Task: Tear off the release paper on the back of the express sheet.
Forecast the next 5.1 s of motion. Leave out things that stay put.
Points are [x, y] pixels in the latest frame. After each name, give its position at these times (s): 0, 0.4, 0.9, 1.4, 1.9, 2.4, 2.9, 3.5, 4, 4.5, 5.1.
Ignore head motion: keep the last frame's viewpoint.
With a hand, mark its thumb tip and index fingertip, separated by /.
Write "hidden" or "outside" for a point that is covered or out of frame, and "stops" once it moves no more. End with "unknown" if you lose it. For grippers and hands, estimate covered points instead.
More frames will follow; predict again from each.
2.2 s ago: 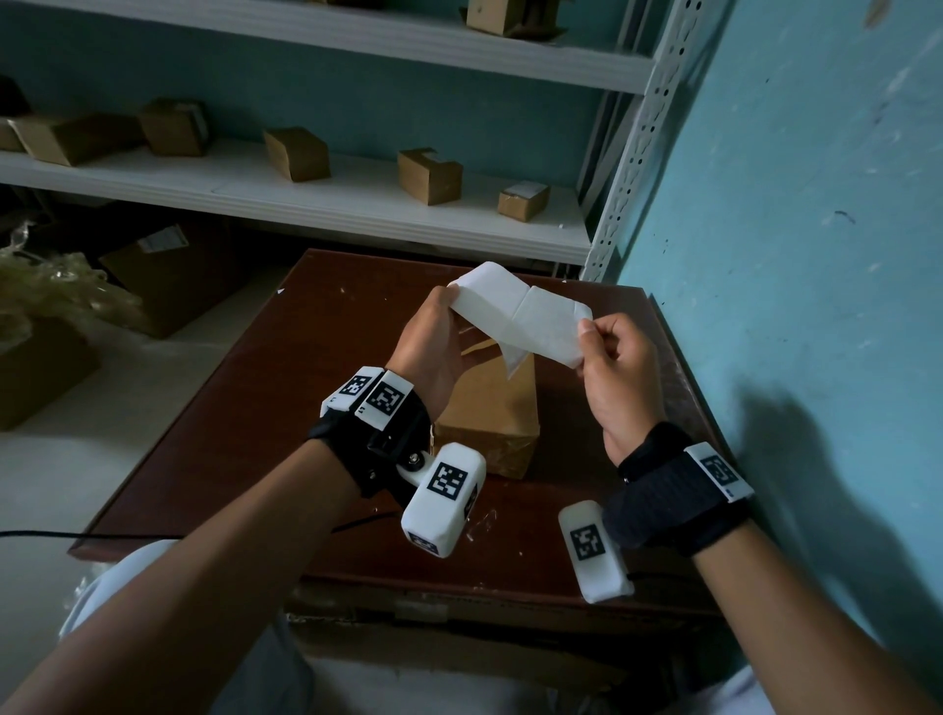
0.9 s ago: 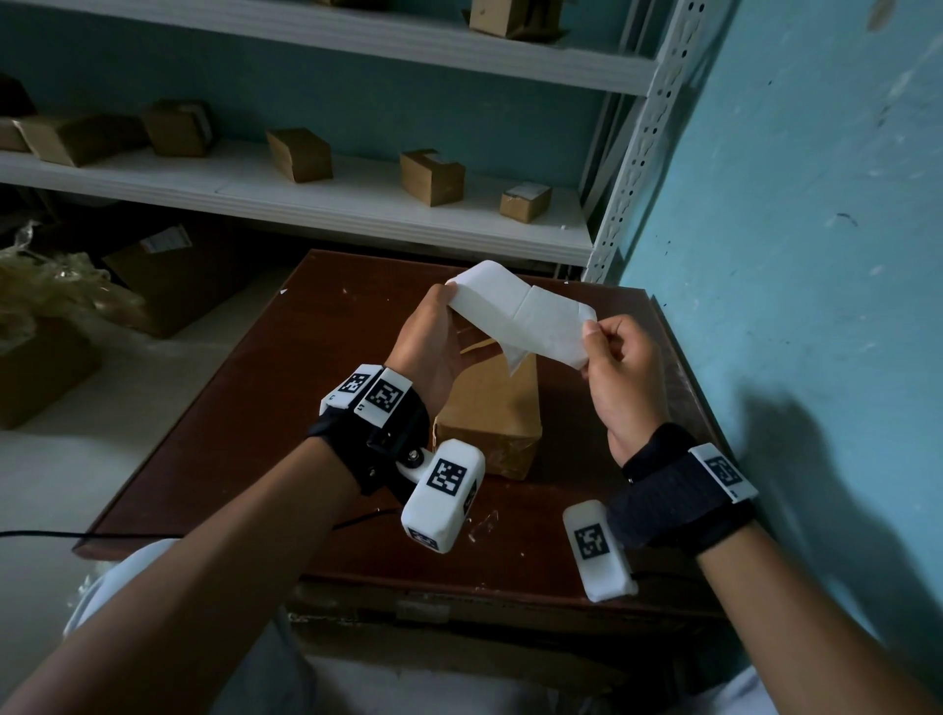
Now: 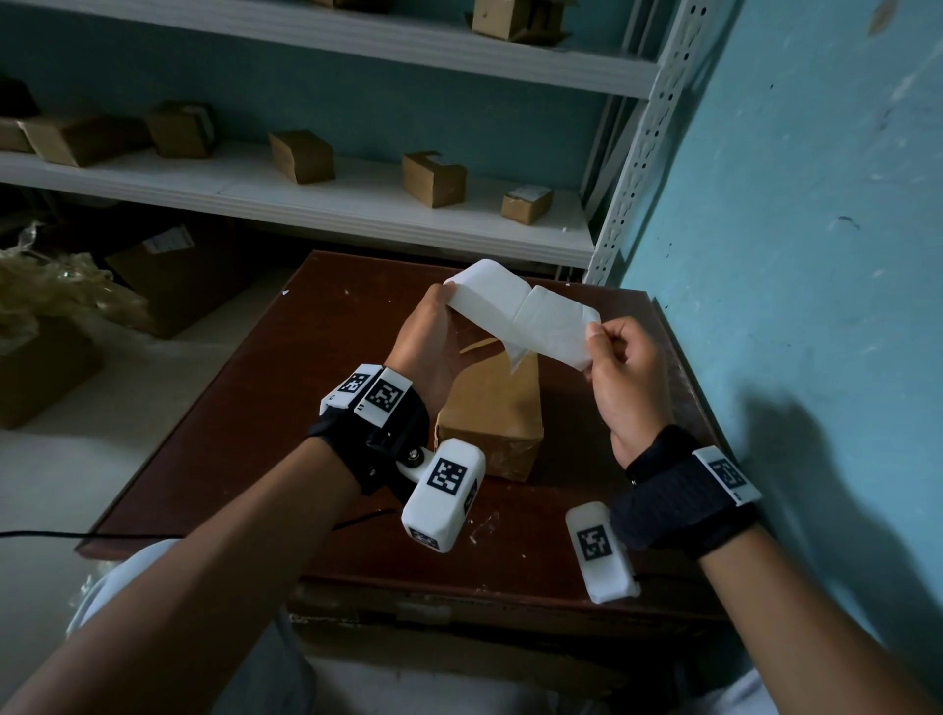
left hand: [456, 289]/[474, 284] [454, 288]/[473, 282] [451, 286]/[471, 282] [451, 287]/[470, 281] [447, 285]/[464, 280] [446, 285]/[464, 280] [444, 284]/[461, 280] [439, 282]/[456, 278] [438, 281]/[455, 275] stops

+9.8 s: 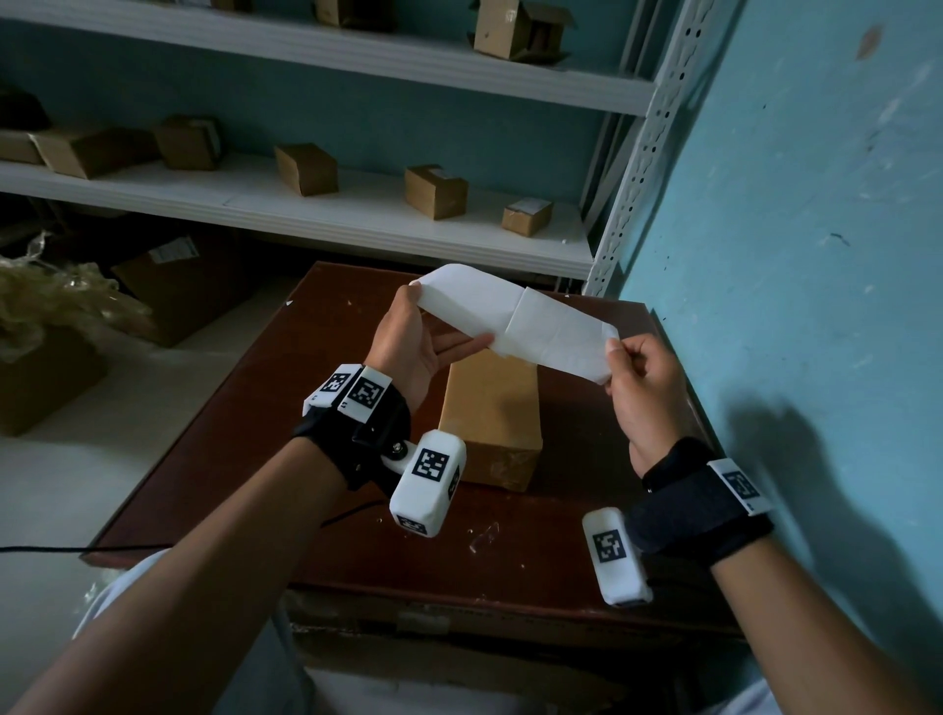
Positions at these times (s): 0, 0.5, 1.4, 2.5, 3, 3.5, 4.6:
white express shipping label: [469, 298] [467, 297] [464, 296] [462, 295] [390, 269] [443, 279] [589, 319]
translucent white release paper: [560, 335] [560, 334] [560, 334] [559, 335] [678, 348] [695, 334] [648, 409]
left hand: [427, 287]/[447, 289] [424, 284]/[442, 286] [422, 282]/[439, 284] [415, 281]/[436, 285] [344, 261]/[363, 262] [398, 261]/[410, 262] [555, 298]/[559, 300]
right hand: [616, 338]/[610, 349] [617, 338]/[609, 350] [617, 337]/[610, 348] [619, 339]/[611, 349] [716, 335]/[705, 347] [717, 330]/[714, 331] [668, 406]/[658, 412]

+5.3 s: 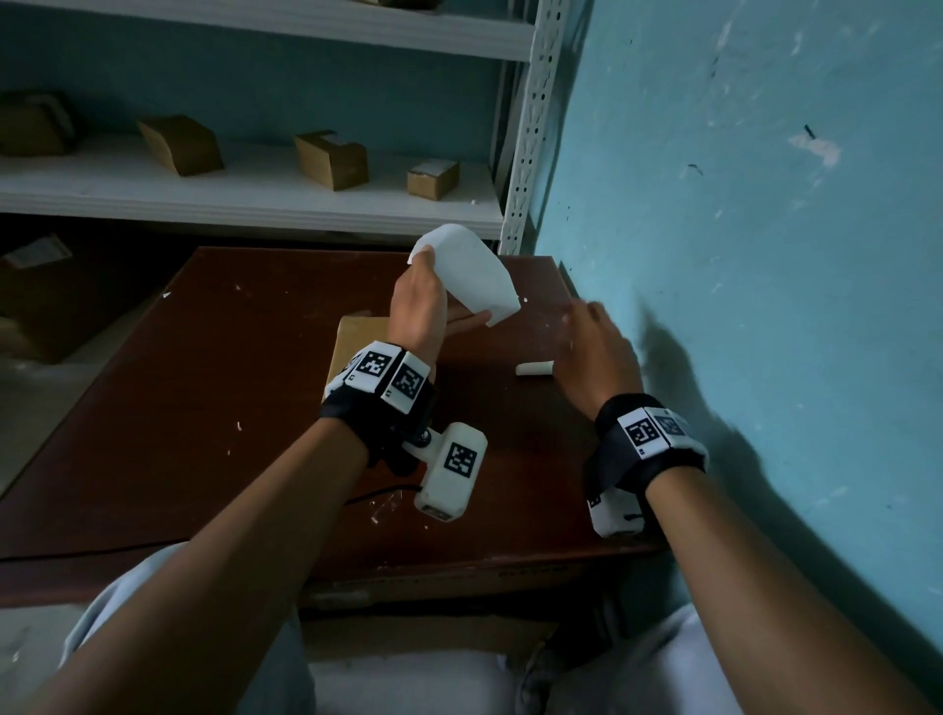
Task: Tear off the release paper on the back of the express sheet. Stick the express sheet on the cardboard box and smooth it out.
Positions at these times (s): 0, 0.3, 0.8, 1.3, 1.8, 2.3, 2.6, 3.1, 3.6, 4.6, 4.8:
white express shipping label: [469, 271] [455, 263] [384, 267] [346, 257] [347, 259] [388, 255] [390, 261] [381, 298] [380, 323] [380, 338] [380, 343]
left hand: [428, 248]/[441, 253] [418, 239]/[439, 253] [356, 261]/[388, 270] [323, 267]/[360, 273] [315, 249]/[372, 261] [361, 280]/[373, 261] [360, 293]/[373, 262] [355, 334]/[360, 280] [353, 361]/[354, 302] [351, 363]/[352, 302] [351, 362]/[356, 309]
right hand: [567, 337]/[560, 314] [478, 279]/[500, 263] [400, 295]/[406, 289] [363, 299]/[358, 290] [376, 286]/[369, 278] [419, 256]/[414, 247] [425, 264]/[421, 249] [404, 321]/[415, 285] [403, 346]/[412, 299] [400, 359]/[404, 314] [403, 360]/[404, 318]

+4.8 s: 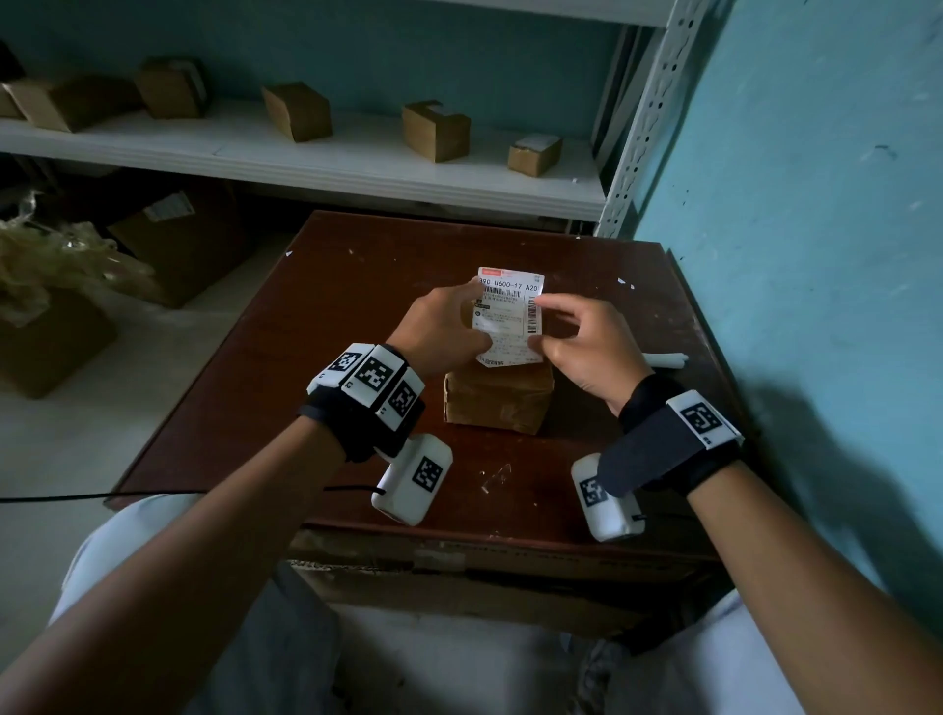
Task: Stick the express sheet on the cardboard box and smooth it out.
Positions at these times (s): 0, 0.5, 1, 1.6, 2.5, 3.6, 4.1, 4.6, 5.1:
left hand: [482, 333]/[488, 281] [481, 337]/[483, 283] [484, 339]/[488, 301] [493, 337]/[485, 295] [493, 344]/[487, 298] [491, 349]/[483, 296] [489, 348]/[483, 298] [489, 350]/[486, 315] [490, 351]/[484, 304]

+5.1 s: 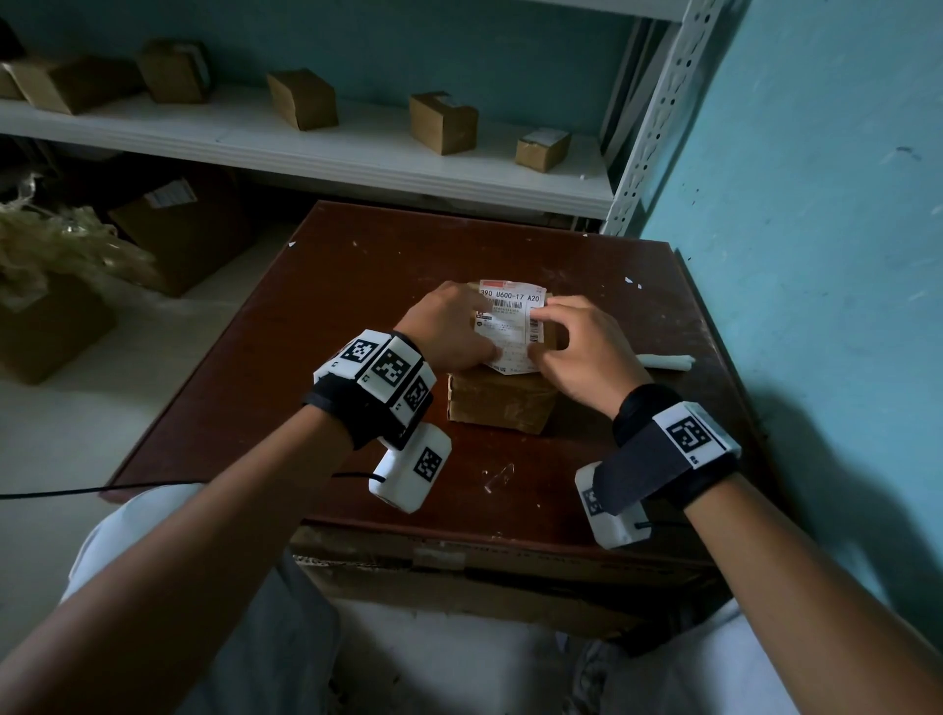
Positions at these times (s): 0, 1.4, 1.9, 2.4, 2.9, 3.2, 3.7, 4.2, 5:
white express shipping label: [510, 326] [503, 320] [509, 308] [507, 310] [511, 308] [516, 306] [524, 300] [528, 300] [537, 300]
left hand: [497, 349]/[491, 301] [494, 343]/[498, 308] [498, 348]/[494, 318] [493, 352]/[489, 330] [479, 349]/[485, 337] [475, 336]/[475, 317] [474, 302]/[474, 295] [471, 288]/[477, 289] [474, 285]/[475, 286]
right hand: [531, 345]/[531, 308] [524, 358]/[516, 341] [505, 351]/[493, 318] [493, 341]/[489, 303] [481, 331]/[485, 288] [476, 330]/[481, 288] [468, 324]/[473, 284] [470, 338]/[472, 288] [483, 313]/[487, 276]

